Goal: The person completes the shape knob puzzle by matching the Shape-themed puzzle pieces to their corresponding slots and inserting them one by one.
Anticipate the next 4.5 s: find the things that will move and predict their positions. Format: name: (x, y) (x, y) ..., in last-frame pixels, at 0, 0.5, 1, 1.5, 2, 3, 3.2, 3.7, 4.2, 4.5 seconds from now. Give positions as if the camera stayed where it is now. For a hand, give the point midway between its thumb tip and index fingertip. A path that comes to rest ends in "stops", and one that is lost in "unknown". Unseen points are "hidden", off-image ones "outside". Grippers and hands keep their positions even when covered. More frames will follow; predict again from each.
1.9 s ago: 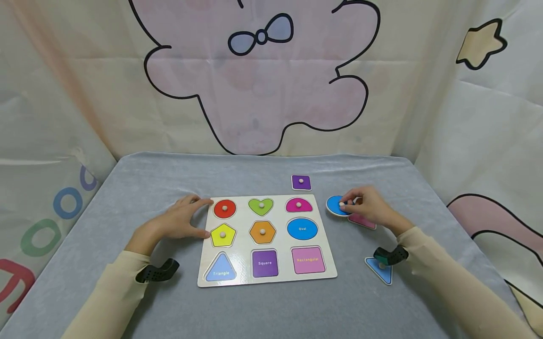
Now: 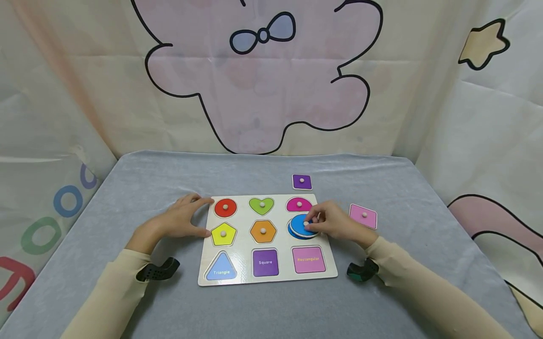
right hand: (309, 228) (305, 230) (305, 230) (306, 224) (307, 209) (323, 195) (329, 198) (338, 210) (357, 233) (371, 250)

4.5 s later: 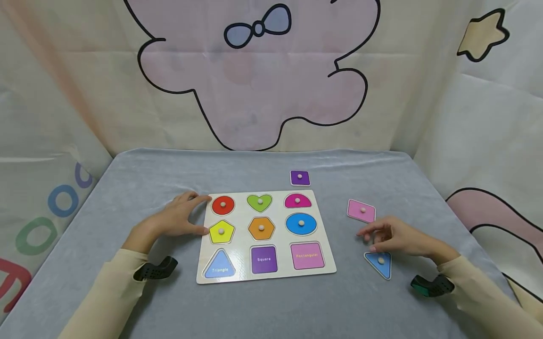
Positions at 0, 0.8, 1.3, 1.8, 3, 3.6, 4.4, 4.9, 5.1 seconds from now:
light blue triangle puzzle piece: (380, 263) (380, 263) (378, 256) (350, 238) (295, 228) (275, 225) (260, 228) (251, 231) (246, 236)
right hand: (370, 245) (386, 263) (385, 257) (358, 239) (298, 229) (280, 228) (264, 230) (254, 234) (249, 238)

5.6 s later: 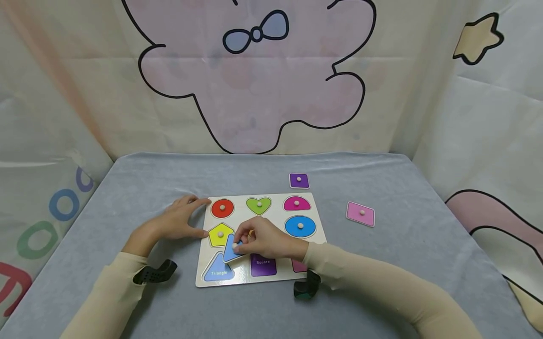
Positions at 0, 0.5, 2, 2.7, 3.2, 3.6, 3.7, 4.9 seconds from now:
light blue triangle puzzle piece: (234, 249) (223, 263) (218, 269) stops
right hand: (237, 250) (226, 263) (224, 267) (247, 230) (263, 214) (278, 197) (282, 193) (304, 176)

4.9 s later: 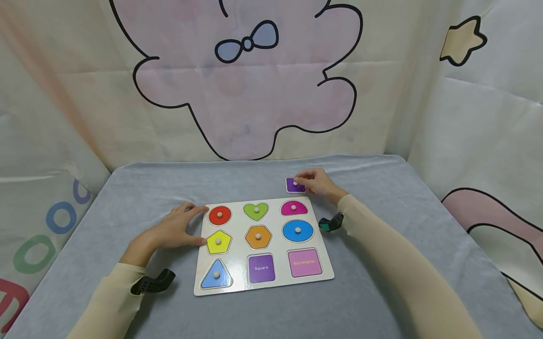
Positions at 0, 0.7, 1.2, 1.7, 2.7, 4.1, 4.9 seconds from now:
purple square puzzle piece: (295, 186) (294, 185) (295, 185) (293, 184) (287, 185) (277, 205) (272, 219)
right hand: (299, 180) (298, 183) (298, 185) (298, 183) (290, 184) (281, 204) (276, 219)

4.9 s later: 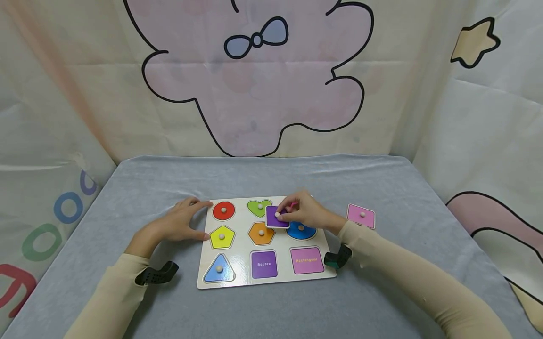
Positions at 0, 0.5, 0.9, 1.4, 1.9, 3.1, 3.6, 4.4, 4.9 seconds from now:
purple square puzzle piece: (277, 217) (275, 226) (272, 233) (270, 245) (265, 257) (264, 263) stops
right hand: (281, 217) (278, 227) (277, 236) (273, 248) (268, 258) (266, 265) (265, 263) (273, 245) (285, 234)

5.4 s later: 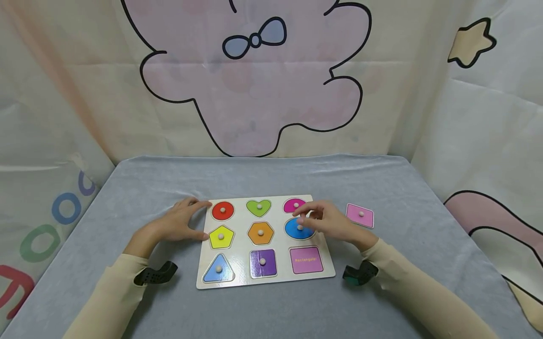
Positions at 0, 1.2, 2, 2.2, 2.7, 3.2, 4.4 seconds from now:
right hand: (300, 221) (337, 214) (361, 217) (365, 217) (364, 217) (365, 215) (356, 216)

